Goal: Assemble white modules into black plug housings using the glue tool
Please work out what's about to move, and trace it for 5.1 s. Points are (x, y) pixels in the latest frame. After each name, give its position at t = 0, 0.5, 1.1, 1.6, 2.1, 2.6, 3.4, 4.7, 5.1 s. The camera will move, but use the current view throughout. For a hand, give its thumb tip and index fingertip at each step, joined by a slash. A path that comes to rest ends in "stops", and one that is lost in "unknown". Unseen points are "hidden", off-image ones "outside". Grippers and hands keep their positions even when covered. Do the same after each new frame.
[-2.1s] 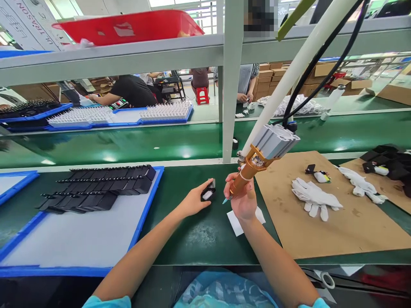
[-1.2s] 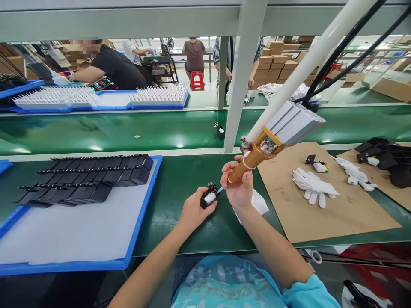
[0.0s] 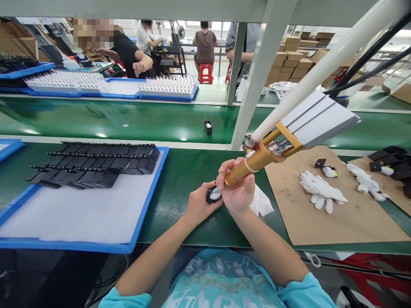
orange glue dispenser tool: (263, 157) (272, 155) (280, 155) (281, 154) stops
black plug housing with white module: (214, 194) (208, 187) (226, 182) (226, 182) (222, 181) (221, 181) (217, 188) (209, 188) (189, 170)
black plug housing with white module: (208, 127) (208, 127) (192, 124) (228, 153) (230, 163) stops
left hand: (221, 197)/(216, 189) (212, 191)/(206, 177) (195, 127)/(189, 124) (225, 163)/(224, 148) (218, 181)/(218, 167) (215, 184)/(221, 172) (219, 187)/(220, 185) (205, 176)/(211, 177) (194, 171)/(189, 159)
right hand: (252, 174)/(236, 166) (270, 168)/(251, 156) (281, 171)/(264, 162) (281, 169)/(266, 159) (280, 171)/(266, 163) (279, 171)/(266, 164) (279, 170)/(265, 163) (277, 170)/(265, 159) (278, 167)/(267, 159)

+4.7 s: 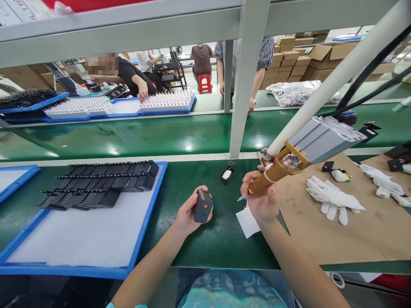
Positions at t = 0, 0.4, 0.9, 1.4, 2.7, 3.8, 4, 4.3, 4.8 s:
orange glue dispenser tool: (279, 169) (279, 167) (286, 169) (289, 170) (271, 173) (262, 172) (254, 174) (247, 179) (257, 171)
black plug housing with white module: (203, 206) (186, 185) (174, 188) stops
black plug housing with white module: (227, 175) (227, 175) (227, 175) (219, 193) (222, 203) (222, 203) (222, 204) (221, 206) (221, 198)
left hand: (199, 193)/(207, 192) (191, 185)/(186, 173) (226, 185)/(216, 164) (222, 201)/(223, 180) (225, 208)/(222, 199) (225, 208)/(220, 200) (227, 208)/(221, 200) (228, 209)/(221, 201) (224, 204)/(220, 196)
right hand: (271, 185)/(259, 171) (272, 181)/(262, 171) (273, 180)/(264, 172) (272, 181)/(263, 173) (263, 187)/(250, 172) (259, 185)/(246, 169) (251, 185)/(239, 168) (248, 189)/(234, 181) (257, 185)/(244, 169)

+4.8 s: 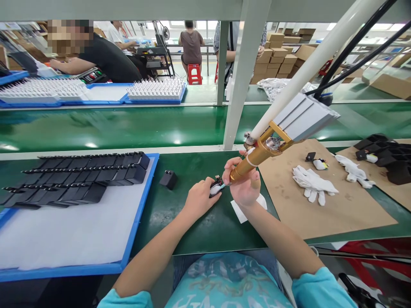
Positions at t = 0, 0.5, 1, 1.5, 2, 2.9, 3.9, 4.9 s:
orange glue dispenser tool: (262, 152) (282, 131) (285, 118) stops
black plug housing with white module: (357, 124) (357, 124) (357, 124) (357, 124) (357, 124) (357, 124) (357, 124) (166, 135)
left hand: (219, 193)/(215, 186) (216, 192)/(213, 184) (216, 190)/(211, 180) (216, 189)/(211, 180) (221, 194)/(218, 182) (222, 195)/(219, 183) (221, 195)/(219, 183) (173, 179)/(168, 163)
right hand: (256, 170)/(242, 156) (254, 161)/(263, 145) (245, 182)/(235, 184) (241, 175)/(238, 176) (238, 181)/(244, 178) (235, 184)/(240, 182) (240, 183)/(246, 179) (171, 138)/(168, 132)

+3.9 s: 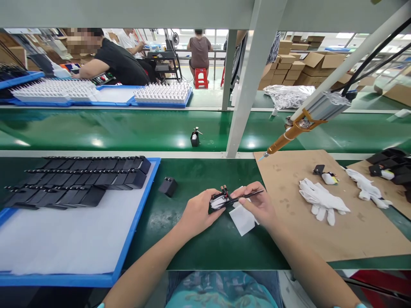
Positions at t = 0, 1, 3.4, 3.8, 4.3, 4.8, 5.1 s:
black plug housing with white module: (195, 138) (170, 141) (201, 175) stops
black tweezers: (245, 196) hidden hidden hidden hidden hidden (230, 195)
blue tray of black plugs: (71, 219) (71, 219) outside outside stops
empty blue tray with white liner: outside outside outside (60, 231) (70, 208) (72, 204) (72, 204)
left hand: (221, 207)/(220, 194) (173, 186)/(169, 169) outside (64, 273)/(61, 261) (128, 226)/(125, 209) (191, 186)/(183, 167) (209, 181)/(206, 158)
right hand: (243, 198)/(249, 194) (174, 143)/(171, 136) (64, 245)/(57, 236) (149, 249)/(132, 240) (212, 216)/(202, 198) (225, 207)/(219, 192) (291, 162)/(305, 149)

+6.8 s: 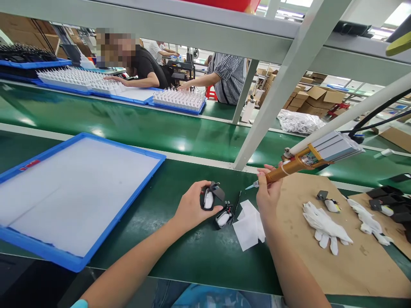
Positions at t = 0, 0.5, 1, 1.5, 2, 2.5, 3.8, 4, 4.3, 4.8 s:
orange glue dispenser tool: (297, 164) (310, 154) stops
black plug housing with white module: (223, 218) (223, 218) (223, 218) (223, 218) (225, 219) (228, 213) (226, 206) (228, 207) (227, 209) (227, 212)
black plug housing with white module: (209, 198) (215, 201) (219, 198) (218, 199) (210, 188) (210, 187) (218, 190) stops
left hand: (218, 205)/(211, 185) (216, 204)/(218, 191) (220, 206)/(221, 193) (221, 206)/(221, 193) (214, 194)/(210, 184) (214, 193)/(210, 183) (227, 221)/(226, 194) (227, 221)/(226, 198) (228, 224)/(224, 196) (227, 229)/(226, 199)
right hand: (263, 173)/(270, 164) (232, 200)/(233, 181) (233, 191)/(224, 188) (238, 188)/(229, 178) (226, 228)/(219, 211) (231, 218)/(226, 208) (248, 212)/(245, 188) (237, 206)/(240, 191) (245, 202)/(239, 197) (240, 209)/(237, 203)

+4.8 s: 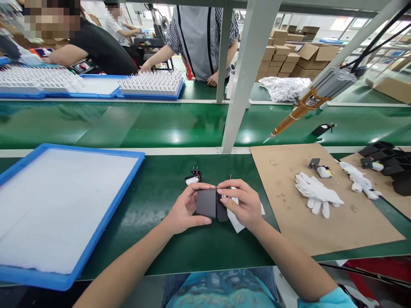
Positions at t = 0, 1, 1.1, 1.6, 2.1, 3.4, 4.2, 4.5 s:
black plug housing with white module: (209, 204) (212, 204) (212, 205) (226, 183) (218, 196) (59, 170) (67, 170) (67, 170)
black plug housing with white module: (242, 130) (242, 130) (242, 130) (242, 130) (242, 130) (242, 130) (180, 132) (254, 174)
empty blue tray with white liner: (57, 208) (57, 208) (57, 208) (42, 211) (102, 228) (106, 232) (110, 221) (110, 221)
left hand: (211, 221)/(209, 189) (213, 216)/(213, 187) (208, 212)/(208, 182) (132, 206)/(121, 192) (181, 200)/(178, 183) (186, 228)/(191, 192) (184, 230)/(186, 195) (187, 287)/(206, 245)
right hand: (222, 199)/(217, 194) (221, 194)/(213, 188) (221, 191)/(214, 186) (236, 172)/(228, 167) (225, 182)/(217, 176) (68, 166)/(75, 157) (194, 140)/(186, 129) (246, 176)/(239, 166)

